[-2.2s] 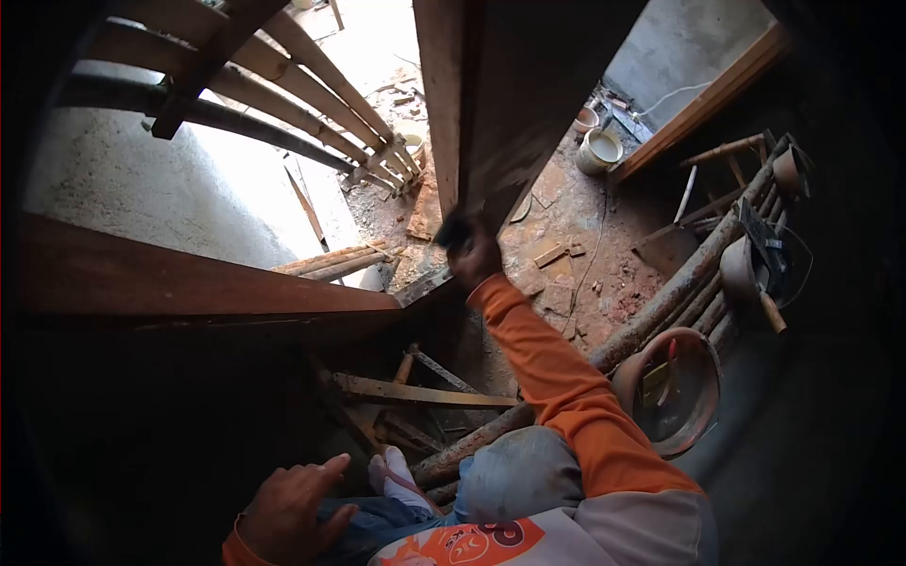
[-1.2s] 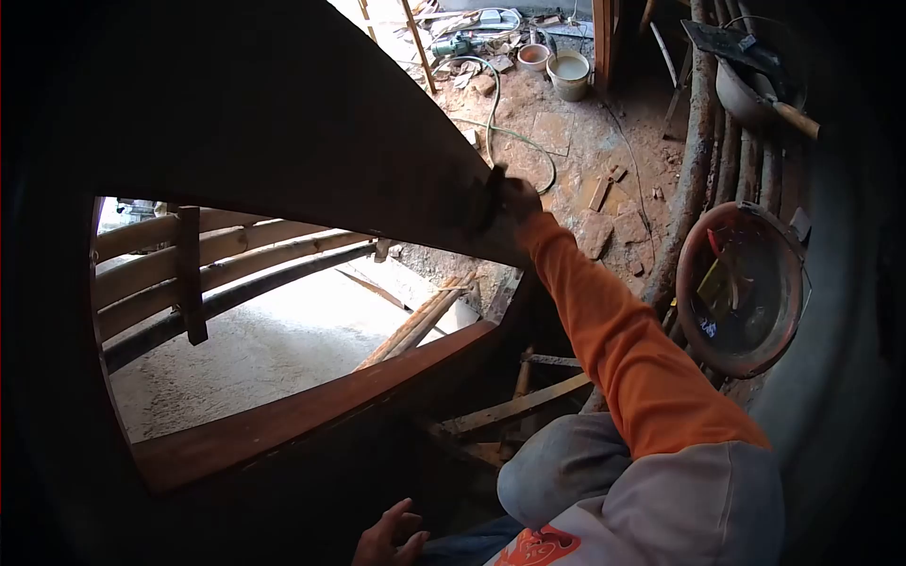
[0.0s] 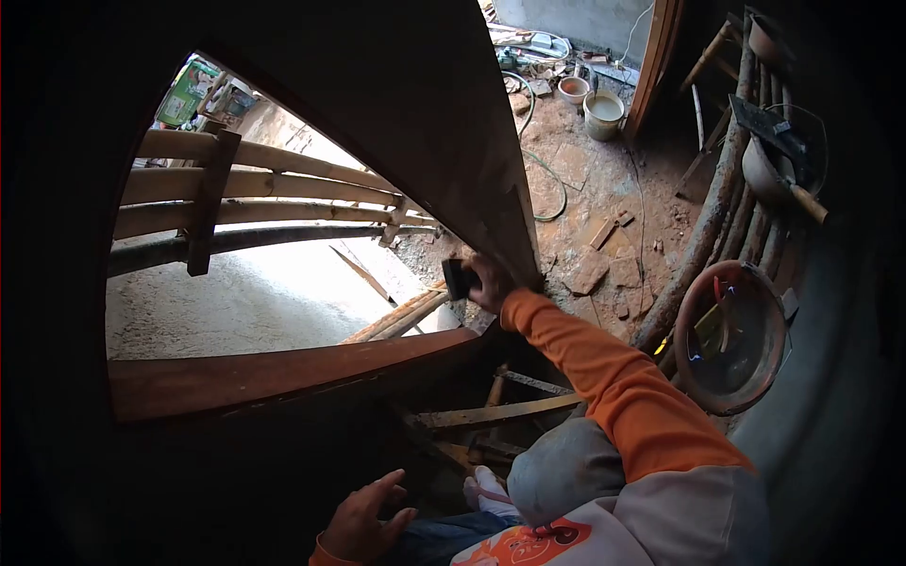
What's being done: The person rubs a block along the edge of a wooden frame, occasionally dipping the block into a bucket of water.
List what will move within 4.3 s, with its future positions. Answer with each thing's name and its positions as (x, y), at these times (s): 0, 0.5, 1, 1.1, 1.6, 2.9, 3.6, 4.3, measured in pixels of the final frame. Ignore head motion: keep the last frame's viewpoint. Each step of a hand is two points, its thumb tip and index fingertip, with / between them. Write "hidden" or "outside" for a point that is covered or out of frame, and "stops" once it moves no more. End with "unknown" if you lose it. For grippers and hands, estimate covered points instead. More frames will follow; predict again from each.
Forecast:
dark rectangular block: (456, 279) (493, 230) (527, 188) (530, 227) (465, 221) (471, 258) (488, 206) outside

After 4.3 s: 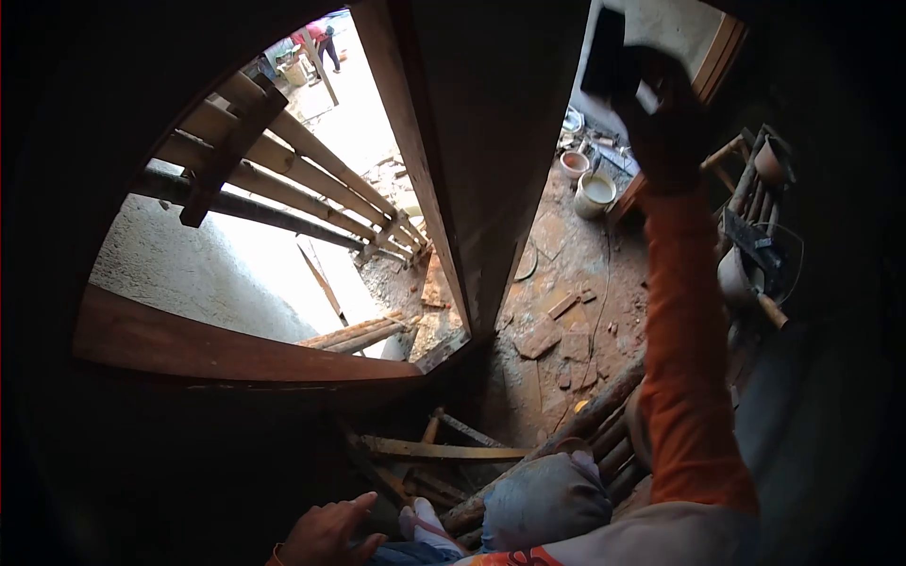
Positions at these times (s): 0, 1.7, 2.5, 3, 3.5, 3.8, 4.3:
dark rectangular block: (606, 52) (508, 255) (531, 242) (507, 254) (474, 267) (508, 219) (442, 286)
left hand: (384, 538)/(375, 494) (375, 537)/(363, 493) (376, 535)/(372, 490) (378, 535)/(368, 490) (382, 534)/(378, 487) (383, 531)/(378, 486) (391, 521)/(380, 476)
right hand: (611, 80)/(632, 48) (498, 263)/(505, 250) (526, 245)/(536, 236) (507, 251)/(514, 242) (478, 282)/(481, 260) (506, 231)/(517, 216) (462, 277)/(470, 250)

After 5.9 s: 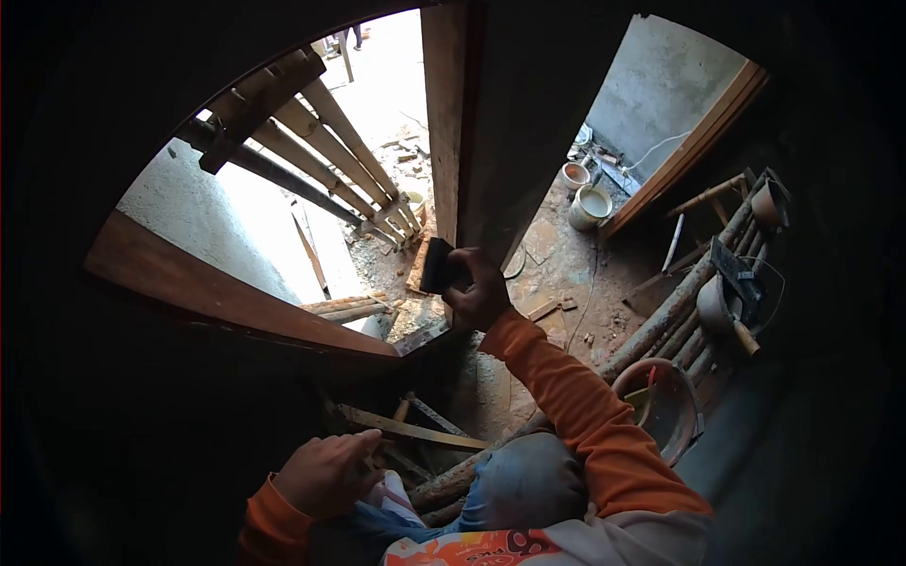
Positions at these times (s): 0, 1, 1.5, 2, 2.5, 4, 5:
dark rectangular block: (437, 266) (563, 182) (530, 174) (521, 210) (514, 239) (657, 416) (656, 426)
left hand: (382, 479)/(377, 435) (369, 500)/(367, 454) (378, 495)/(375, 448) (374, 489)/(372, 448) (371, 480)/(369, 440) (425, 476)/(431, 426) (450, 462)/(450, 417)
right hand: (470, 257)/(480, 232) (587, 174)/(590, 158) (521, 194)/(533, 180) (646, 96)/(657, 78) (498, 256)/(502, 241) (664, 417)/(667, 409) (667, 411)/(672, 404)

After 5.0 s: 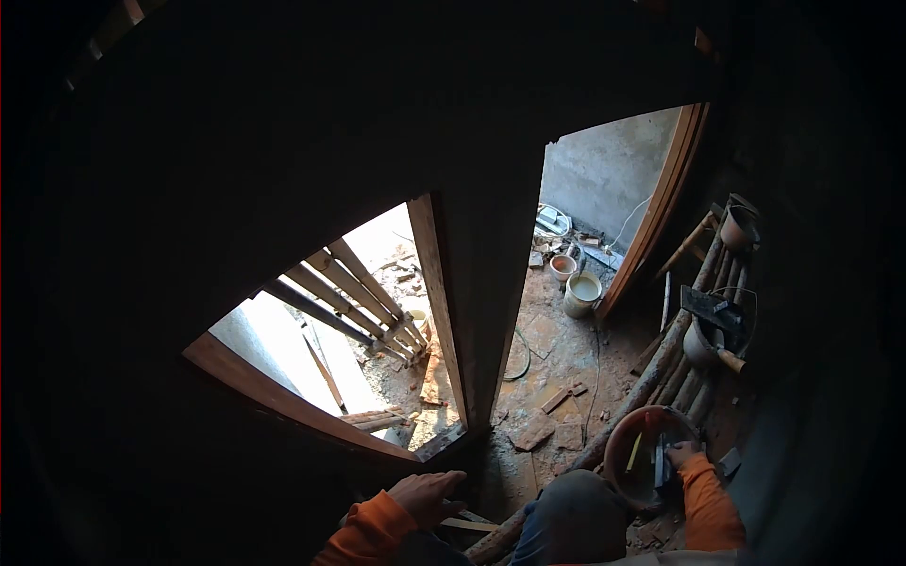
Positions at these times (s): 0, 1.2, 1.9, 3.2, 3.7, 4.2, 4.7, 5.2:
dark rectangular block: (662, 464) (593, 146) (513, 173) hidden (539, 145) (502, 293) (490, 302) (497, 204)
left hand: (465, 504)/(463, 473) (452, 521)/(449, 488) (445, 518)/(442, 484) (445, 516)/(439, 485) (445, 519)/(439, 487) (445, 521)/(439, 489) stops
right hand: (668, 448)/(673, 441) (595, 165)/(612, 135) (517, 185)/(519, 145) (544, 18)/outside (544, 166)/(557, 141) (504, 303)/(504, 282) (475, 321)/(473, 305) (509, 223)/(513, 206)

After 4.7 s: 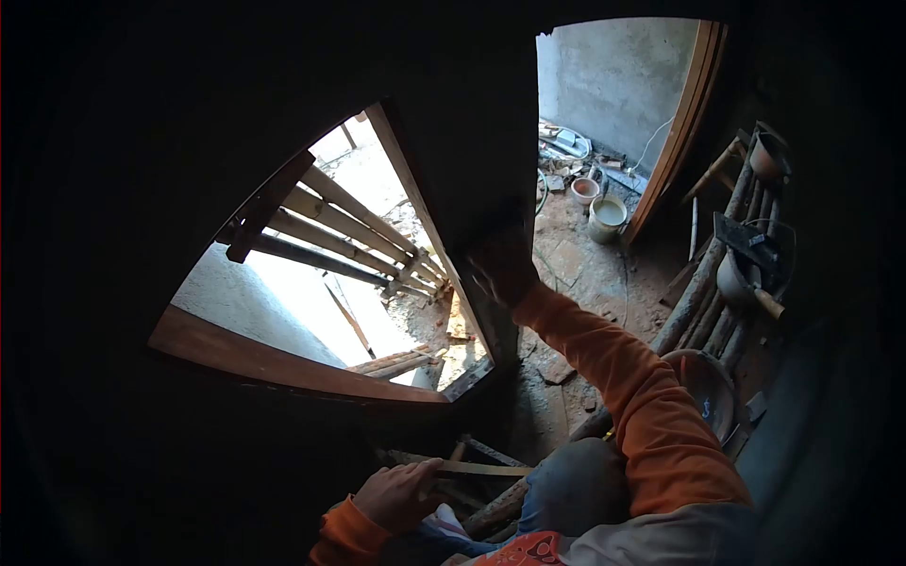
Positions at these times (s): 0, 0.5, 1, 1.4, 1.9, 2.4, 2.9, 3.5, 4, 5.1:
dark rectangular block: (490, 229) (479, 106) (489, 261) (491, 320) (503, 182) (515, 190) (461, 203) (546, 121) (414, 170) (511, 61)
left hand: (445, 498)/(439, 458) (439, 495)/(434, 458) (416, 503)/(410, 467) (411, 504)/(402, 469) (424, 515)/(417, 477) (416, 515)/(410, 479) (423, 496)/(411, 466) (431, 497)/(422, 464) (424, 495)/(418, 458) (422, 504)/(417, 464)
right hand: (474, 253)/(469, 234) (498, 128)/(500, 106) (543, 131)/(549, 109) (497, 314)/(498, 300) (517, 176)/(510, 173) (528, 186)/(540, 181) (486, 209)/(504, 191) (527, 140)/(538, 128) (449, 183)/(462, 141) (516, 54)/(522, 38)

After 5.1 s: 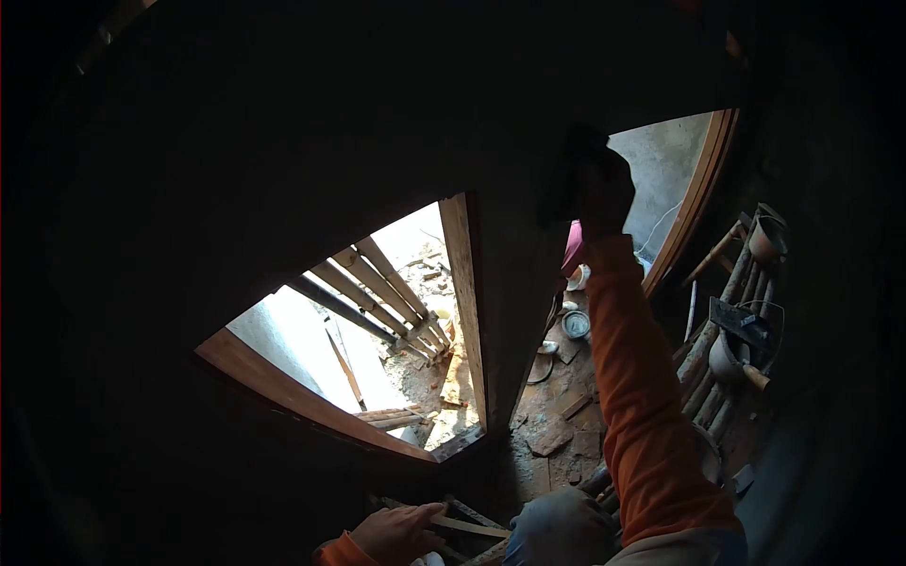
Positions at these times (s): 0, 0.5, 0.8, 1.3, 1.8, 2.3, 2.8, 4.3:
dark rectangular block: (569, 173) (590, 121) (502, 331) (501, 356) (507, 337) (526, 325) (494, 365) (490, 313)
left hand: (443, 539)/(440, 504) (424, 537)/(417, 503) (431, 539)/(426, 505) (432, 538)/(423, 506) (423, 544)/(421, 505) (414, 541)/(407, 506) (416, 546)/(413, 510) (423, 544)/(420, 506)
right hand: (575, 168)/(580, 152) (589, 109)/(602, 95) (517, 324)/(524, 297) (515, 348)/(518, 326) (526, 327)/(532, 315) (518, 334)/(530, 318) (501, 368)/(510, 355) (528, 301)/(545, 284)

